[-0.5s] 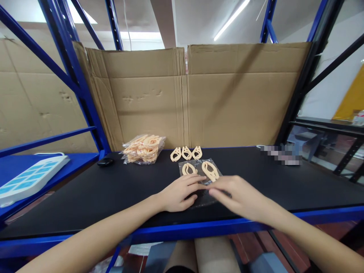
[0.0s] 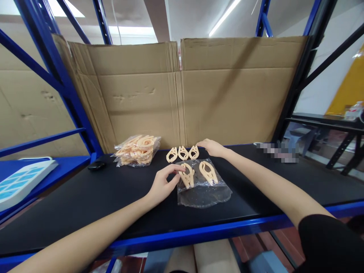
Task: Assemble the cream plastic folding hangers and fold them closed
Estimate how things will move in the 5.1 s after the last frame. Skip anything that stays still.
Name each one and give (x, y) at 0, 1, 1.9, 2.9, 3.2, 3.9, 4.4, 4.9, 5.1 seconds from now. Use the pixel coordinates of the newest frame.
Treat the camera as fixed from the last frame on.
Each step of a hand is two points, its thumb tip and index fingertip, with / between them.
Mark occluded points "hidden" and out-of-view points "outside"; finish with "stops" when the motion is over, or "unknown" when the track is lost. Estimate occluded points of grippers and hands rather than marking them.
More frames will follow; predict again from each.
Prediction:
cream plastic folding hanger: (194, 152) (210, 148) (215, 146) (221, 169) (221, 180) (207, 165) (203, 163) stops
left hand: (180, 174)/(186, 172) (188, 182)/(188, 177) (186, 188)/(201, 183) (186, 189)/(203, 178) (186, 190)/(202, 178) (185, 188)/(201, 174) (185, 189)/(200, 175) (185, 188)/(198, 172) (184, 187)/(198, 172)
right hand: (208, 149)/(195, 147) (218, 153)/(214, 153) (222, 143)/(221, 143) (245, 181)/(237, 174) (254, 208)/(244, 191) (208, 184)/(208, 186) (202, 181)/(201, 179) (199, 180)/(195, 175) (201, 177)/(196, 172)

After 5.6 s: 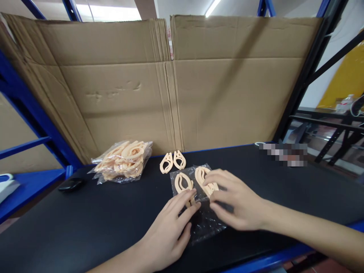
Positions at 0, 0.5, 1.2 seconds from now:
left hand: (184, 222)/(203, 205) (184, 216)/(198, 221) (185, 216)/(197, 220)
right hand: (211, 202)/(211, 203) (189, 156)/(175, 156) unknown

